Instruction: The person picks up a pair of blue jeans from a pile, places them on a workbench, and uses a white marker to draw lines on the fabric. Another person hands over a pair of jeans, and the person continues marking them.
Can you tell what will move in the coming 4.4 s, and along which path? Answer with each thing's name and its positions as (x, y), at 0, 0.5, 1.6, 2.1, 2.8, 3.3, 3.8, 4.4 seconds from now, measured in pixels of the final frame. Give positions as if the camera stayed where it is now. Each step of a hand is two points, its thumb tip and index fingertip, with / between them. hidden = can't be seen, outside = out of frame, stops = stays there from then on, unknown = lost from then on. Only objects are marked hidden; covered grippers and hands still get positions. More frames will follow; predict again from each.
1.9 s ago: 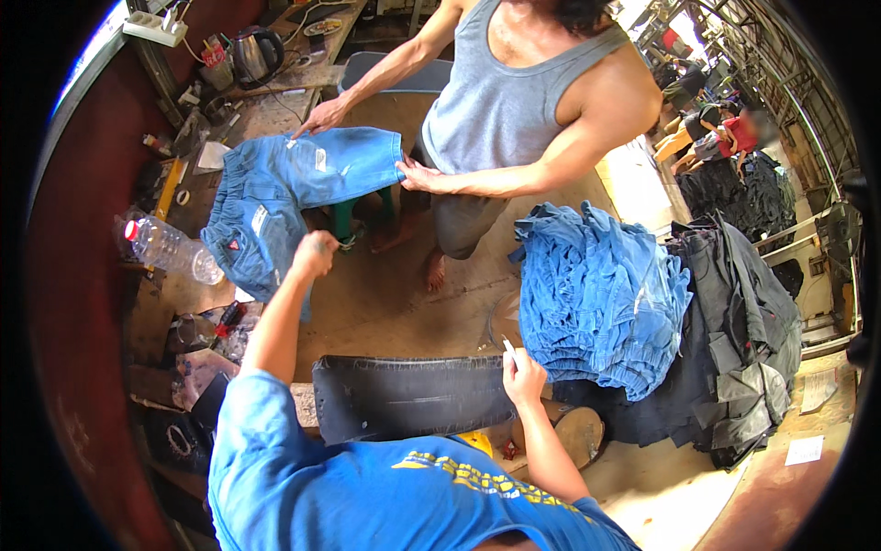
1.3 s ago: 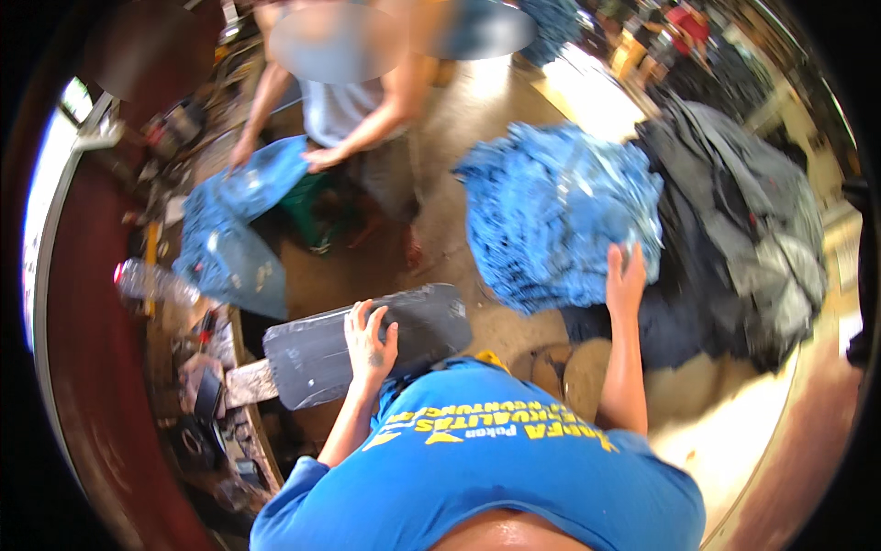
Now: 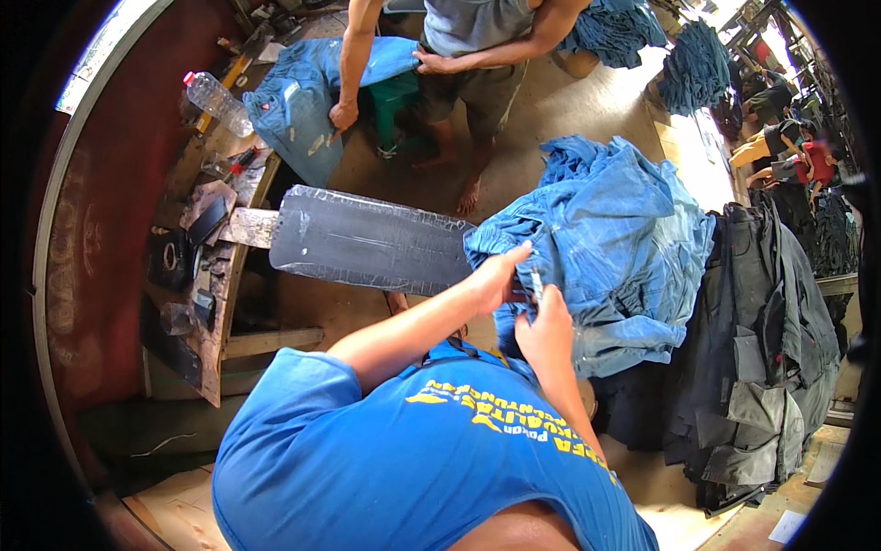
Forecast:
blue denim shorts with elastic waistband: (585, 255) (557, 239) (411, 282) (420, 301) (426, 290) (406, 263) (404, 257) (400, 250)
white pen-like marking tool: (537, 285) (478, 272) (446, 233) (450, 242) (450, 240) (445, 226) (478, 228) (476, 226)
left hand: (529, 243)/(543, 265) (476, 223)/(481, 223) (370, 112)/(360, 92) (400, 96)/(383, 72) (395, 108)/(391, 86) (319, 214)/(314, 191) stops
right hand: (525, 311)/(540, 299) (466, 300)/(483, 282) (432, 237)/(447, 230) (436, 247)/(453, 236) (437, 243)/(454, 232) (435, 231)/(449, 221) (467, 234)/(482, 228) (466, 232)/(479, 232)

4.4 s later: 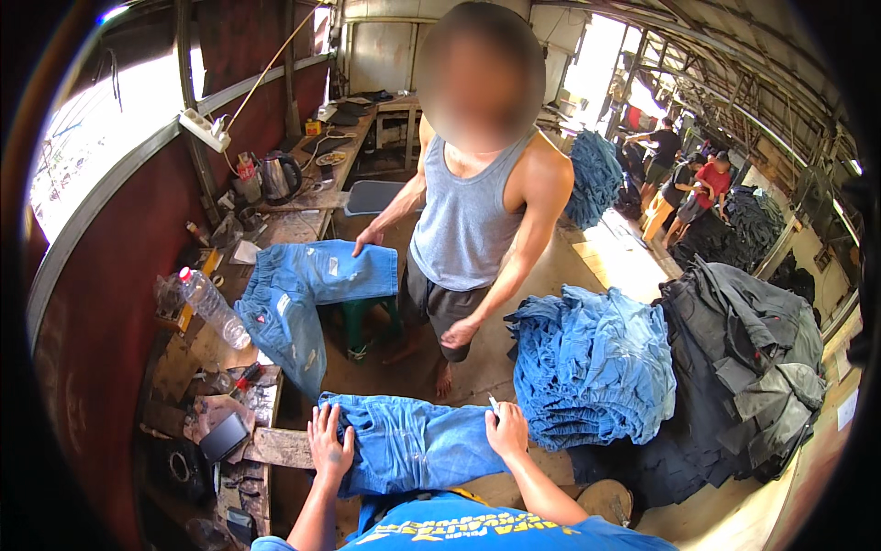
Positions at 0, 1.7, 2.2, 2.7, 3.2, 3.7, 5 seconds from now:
white pen-like marking tool: (494, 405) hidden hidden hidden (495, 422) (495, 423) (487, 408)
left hand: (351, 430)/(335, 407) (347, 439)/(333, 423) (346, 439)/(333, 422) (347, 439)/(334, 422) (349, 440)/(334, 422) (347, 443)/(333, 425) (342, 445)/(322, 442)

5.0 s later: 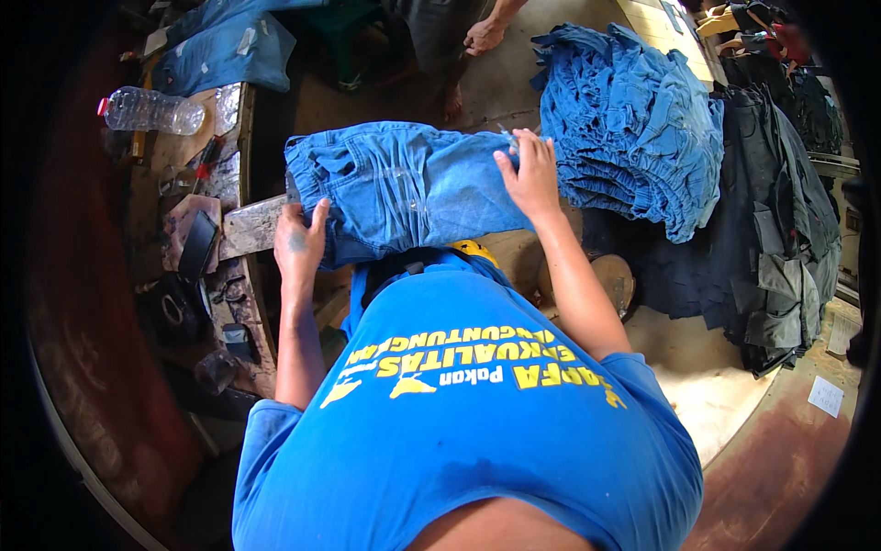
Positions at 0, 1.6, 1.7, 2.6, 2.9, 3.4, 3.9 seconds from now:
blue denim shorts with elastic waistband: (410, 186) (391, 183) (392, 184) (398, 187) (398, 183) (385, 180) (388, 175)
white pen-like marking tool: (511, 142) (491, 165) (491, 164) (488, 164) (487, 163) stops
left hand: (322, 203)/(300, 205) (387, 208)/(379, 182) (409, 218)/(401, 190) (379, 205)/(378, 188) (387, 203)/(383, 192) (463, 215)/(454, 208) (447, 210)/(443, 207)
right hand: (501, 150)/(518, 140) (484, 171)/(496, 169) (484, 171)/(495, 169) (483, 171)/(494, 162) (483, 170)/(493, 163) (485, 171)/(496, 150) (486, 167)/(496, 158)

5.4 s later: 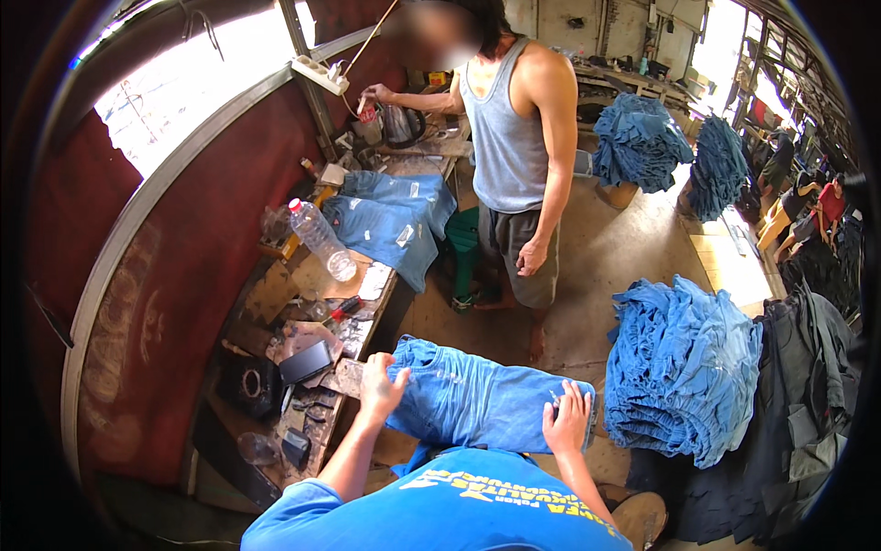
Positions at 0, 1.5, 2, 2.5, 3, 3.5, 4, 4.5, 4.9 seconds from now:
white pen-like marking tool: (556, 399) (613, 374) (585, 396) (558, 414) (535, 429) (538, 425) (549, 419) stops
left hand: (407, 372)/(391, 362) (278, 490)/(223, 468) unknown
right hand: (549, 405)/(560, 400) (607, 368)/(597, 373) outside/(706, 519) (715, 435)/(712, 389) (531, 430)/(540, 430) (532, 427)/(542, 426) (542, 419)/(552, 420) stops

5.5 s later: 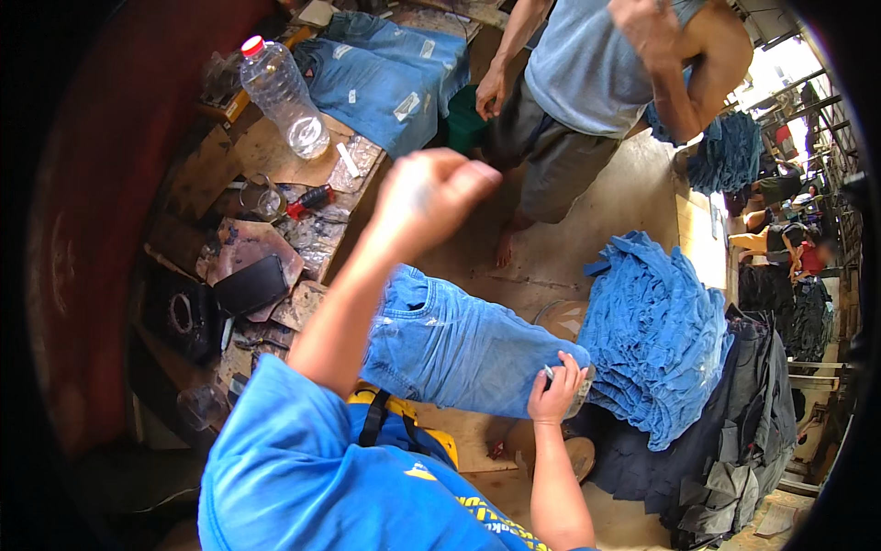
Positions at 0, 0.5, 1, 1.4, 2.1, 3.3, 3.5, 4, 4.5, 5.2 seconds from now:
blue denim shorts with elastic waistband: (465, 347) (453, 339) (448, 337) (460, 355) (469, 364) (473, 355) (474, 356) (473, 351) (465, 352) (466, 350)
white pen-like marking tool: (549, 372) (555, 368) (554, 369) (549, 369) (543, 378) (498, 391) (494, 390) (502, 369) (498, 371) (489, 379)
small flat white stick: (348, 160) (378, 153) (227, 328) (232, 361) stops
left hand: (483, 179)/(467, 187) (372, 163)/(366, 155) (239, 358)/(228, 346) (531, 328)/(528, 305) (529, 350)/(491, 325) (518, 337)/(499, 306) (518, 338)/(504, 308) (515, 328)/(505, 311) (509, 336)/(494, 306) (505, 330)/(497, 309)
right hand: (542, 372)/(550, 374) (549, 367)/(555, 368) (546, 368)/(554, 370) (543, 371)/(552, 369) (537, 375)/(546, 379) (491, 380)/(502, 383) (487, 381)/(499, 380) (500, 360)/(506, 360) (493, 359)/(502, 353) (485, 370)/(493, 363)

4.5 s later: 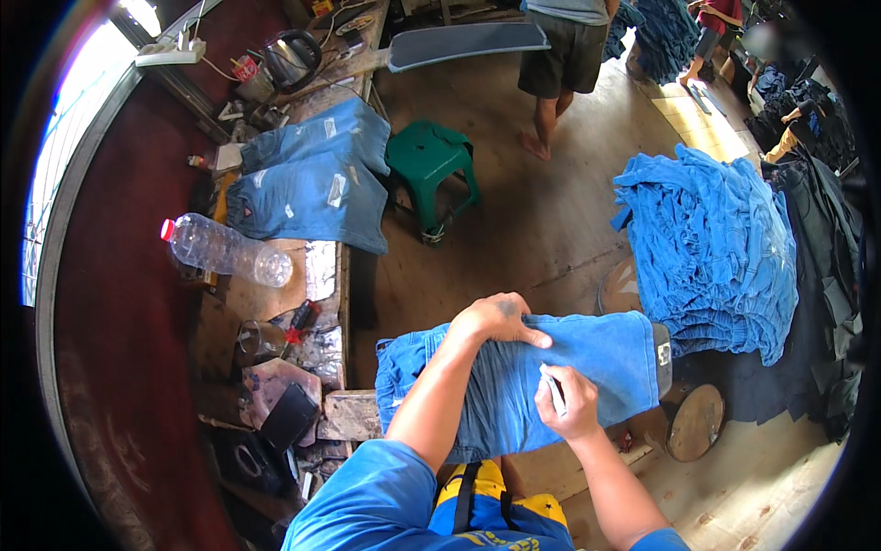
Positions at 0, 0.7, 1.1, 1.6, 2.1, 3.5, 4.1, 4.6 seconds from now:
white pen-like marking tool: (553, 391) (549, 403) (549, 403) (547, 399) (544, 386) (547, 402) (548, 416) (547, 421)
left hand: (551, 348)/(527, 323) (544, 343)/(529, 326) (544, 344)/(531, 326) (541, 338)/(527, 326) (538, 333)/(534, 320) (540, 324)/(537, 313) (544, 318)/(542, 309) (544, 317)/(541, 308)
right hand: (544, 381)/(548, 371) (542, 395)/(544, 385) (542, 399)/(545, 387) (542, 398)/(543, 384) (537, 377)/(539, 367) (544, 393)/(543, 381) (543, 408)/(543, 399) (543, 412)/(545, 402)

